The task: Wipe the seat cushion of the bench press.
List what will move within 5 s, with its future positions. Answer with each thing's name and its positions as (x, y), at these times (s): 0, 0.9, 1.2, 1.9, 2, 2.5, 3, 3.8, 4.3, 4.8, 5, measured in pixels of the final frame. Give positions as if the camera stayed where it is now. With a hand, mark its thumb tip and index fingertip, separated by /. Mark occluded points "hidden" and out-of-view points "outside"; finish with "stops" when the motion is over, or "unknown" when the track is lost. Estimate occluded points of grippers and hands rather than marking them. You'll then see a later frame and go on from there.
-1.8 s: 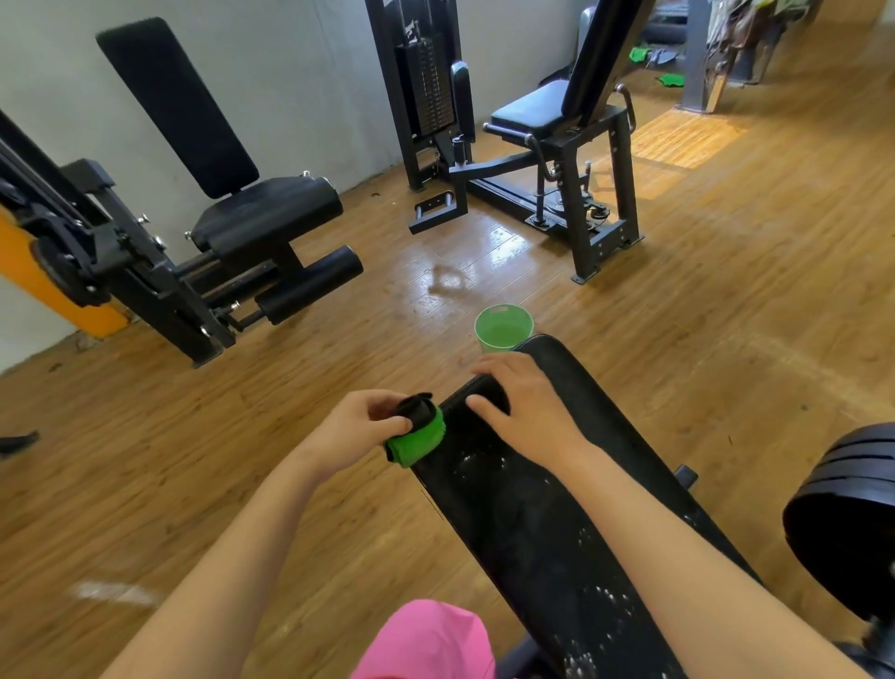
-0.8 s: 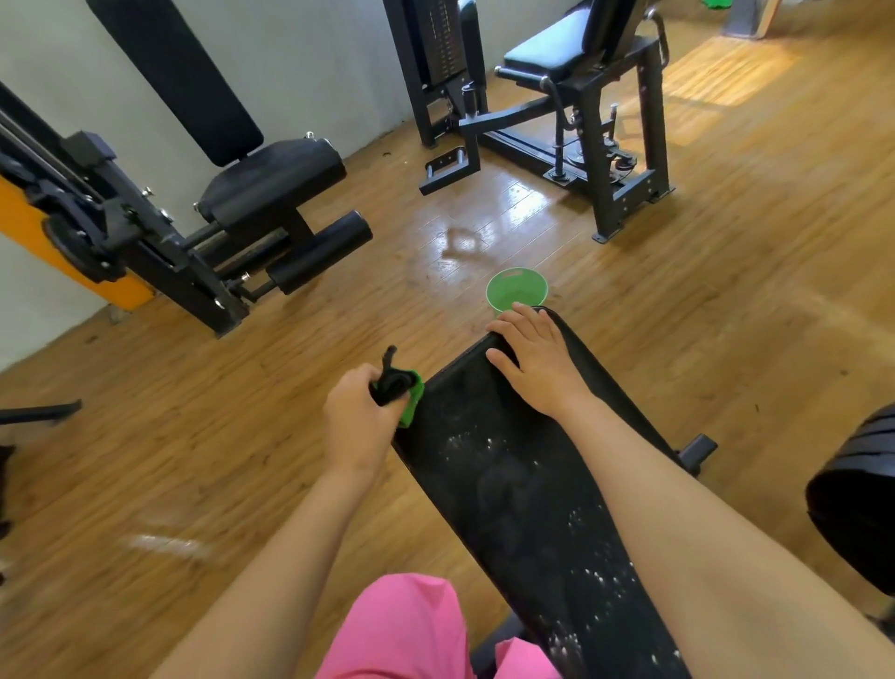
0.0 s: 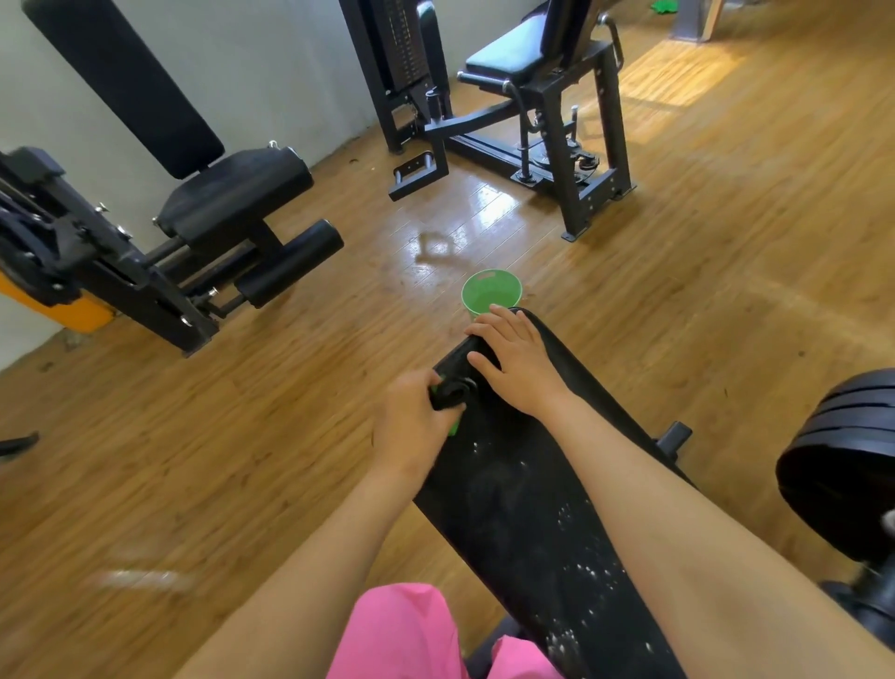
green and black cleaning cloth: (450, 399) (461, 443) (497, 458) (466, 511) (442, 498) (470, 536) (451, 453) (526, 492) (494, 428) (462, 409) (477, 355)
left hand: (464, 400)/(451, 395) (434, 420)/(432, 408) (407, 386)/(400, 376) (411, 383)/(428, 380) (409, 382)/(429, 380) (406, 381)/(424, 381) (403, 382)/(423, 384) (434, 365)/(431, 379) (432, 366)/(430, 382) (409, 364)/(408, 394) (409, 364)/(408, 394)
right hand: (473, 349)/(468, 325) (457, 452)/(444, 408) (486, 457)/(494, 437) (462, 503)/(475, 507) (437, 489)/(451, 495) (464, 525)/(475, 537) (448, 449)/(463, 451) (519, 480)/(535, 485) (489, 422)/(506, 417) (450, 405)/(470, 392) (467, 351)/(485, 340)

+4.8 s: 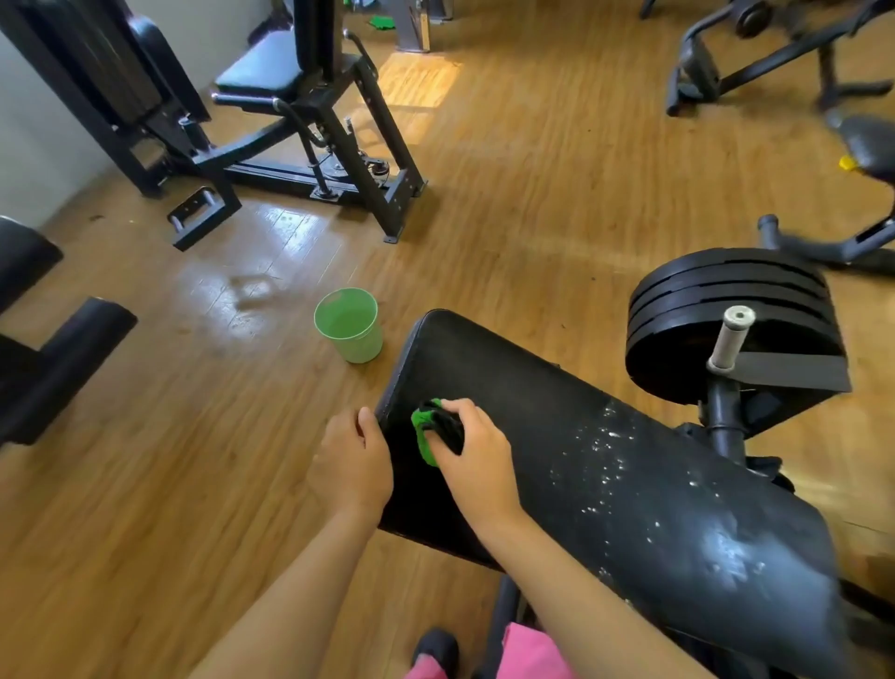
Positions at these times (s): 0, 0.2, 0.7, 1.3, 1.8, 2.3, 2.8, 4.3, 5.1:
green and black cleaning cloth: (436, 428) (425, 370) (488, 433) (584, 368) (550, 439) (590, 369) (575, 458) (533, 516) (521, 570)
left hand: (357, 410)/(371, 442) (356, 410)/(369, 443) (357, 413)/(370, 444) (360, 422)/(369, 444) (360, 421)/(369, 445) (357, 422)/(367, 443) (358, 421)/(367, 444) (361, 419)/(370, 439) (388, 416)/(372, 435)
right hand: (424, 431)/(435, 409) (416, 370)/(426, 351) (482, 439)/(476, 413) (578, 367)/(582, 352) (552, 444)/(545, 420) (593, 371)/(590, 354) (578, 473)/(565, 443) (537, 534)/(530, 496) (512, 585)/(523, 551)

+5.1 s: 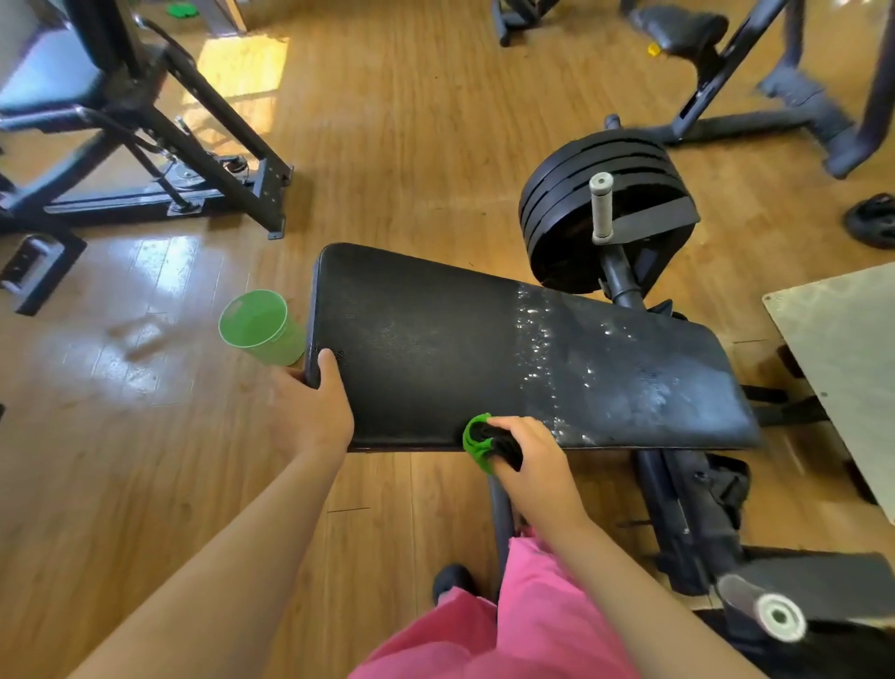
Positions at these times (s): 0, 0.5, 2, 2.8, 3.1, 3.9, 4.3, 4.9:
green and black cleaning cloth: (489, 442) (480, 437) (518, 419) (519, 409) (516, 390) (510, 366) (571, 378) (542, 362)
left hand: (317, 350)/(310, 377) (317, 349)/(305, 376) (342, 355)/(305, 336) (458, 350)/(457, 339) stops
right hand: (486, 457)/(485, 426) (471, 442)/(480, 417) (512, 418)/(519, 400) (511, 412)/(519, 392) (514, 393)/(517, 372) (502, 368)/(509, 353) (562, 378)/(571, 368) (542, 369)/(546, 348)

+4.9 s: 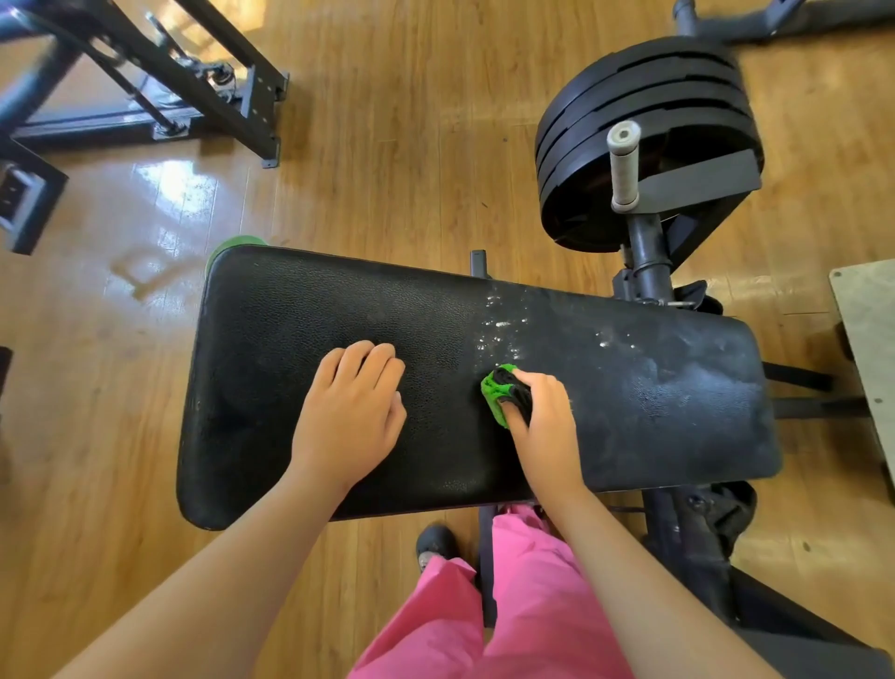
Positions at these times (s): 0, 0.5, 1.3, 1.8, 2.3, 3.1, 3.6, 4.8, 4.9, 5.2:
green and black cleaning cloth: (505, 393) (463, 389) (475, 366) (451, 374) (539, 329) (512, 309) (521, 285) (534, 307) (492, 329) (497, 339)
right hand: (504, 403)/(512, 376) (455, 396)/(463, 373) (471, 383)/(483, 354) (448, 394)/(456, 362) (534, 338)/(549, 316) (504, 306)/(517, 298) (516, 280)/(527, 274) (527, 303)/(536, 293) (483, 330)/(493, 318) (493, 350)/(502, 324)

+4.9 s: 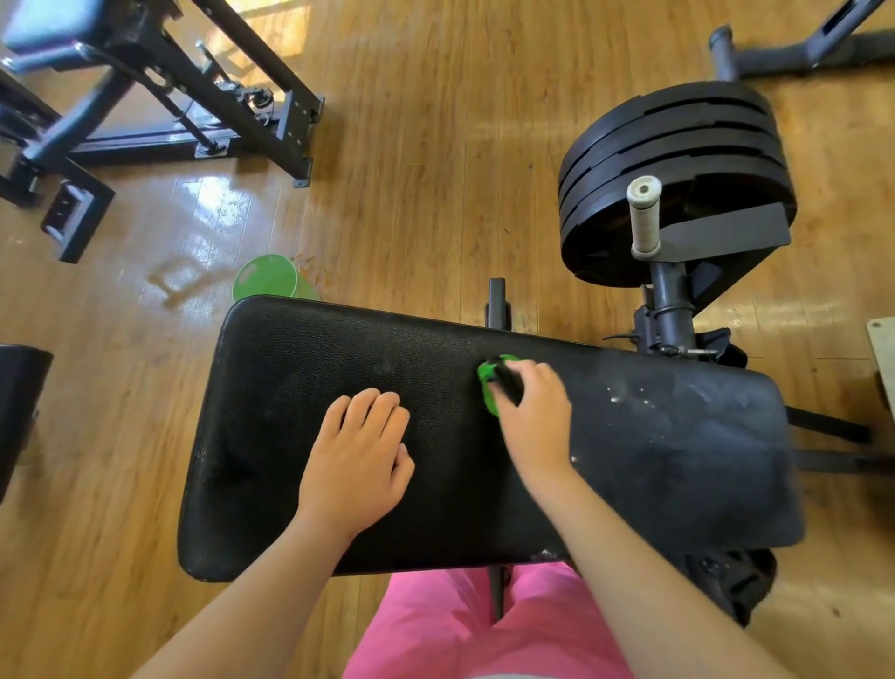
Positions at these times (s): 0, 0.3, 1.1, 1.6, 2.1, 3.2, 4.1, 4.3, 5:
green and black cleaning cloth: (499, 382) (504, 391) (549, 406) (478, 475) (577, 473) (539, 554) (518, 546) (520, 545) (586, 545)
left hand: (398, 446)/(390, 422) (398, 445)/(391, 421) (401, 444)/(392, 418) (400, 443)/(393, 422) (403, 437)/(392, 418) (456, 510)/(455, 476) (462, 510)/(451, 476) stops
right hand: (490, 383)/(501, 370) (499, 403)/(510, 376) (543, 414)/(555, 393) (467, 487)/(482, 462) (569, 471)/(584, 463) (525, 568)/(541, 547) (504, 556)/(530, 537) (503, 553)/(530, 532) (582, 545)/(602, 531)

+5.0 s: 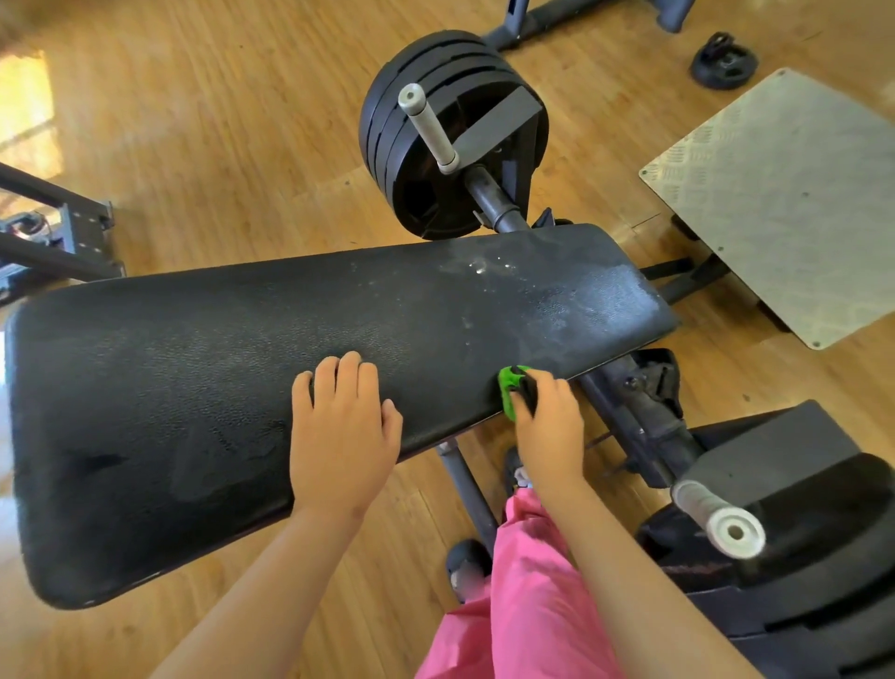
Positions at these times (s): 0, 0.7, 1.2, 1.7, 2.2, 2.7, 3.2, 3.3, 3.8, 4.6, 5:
green and black cleaning cloth: (516, 391) (491, 361) (496, 347) (539, 326) (513, 299) (469, 305) (455, 294) (439, 287) (466, 266) (461, 259) (490, 242)
left hand: (378, 399)/(360, 385) (411, 320)/(400, 302) (415, 323)/(398, 304) stops
right hand: (512, 390)/(523, 373) (488, 356)/(493, 343) (492, 348)/(496, 331) (531, 328)/(539, 313) (508, 299)/(512, 287) (460, 309)/(466, 294) (449, 304)/(456, 282) (431, 296)/(438, 274) (460, 275)/(468, 254) (449, 254)/(462, 256) (486, 226)/(500, 240)

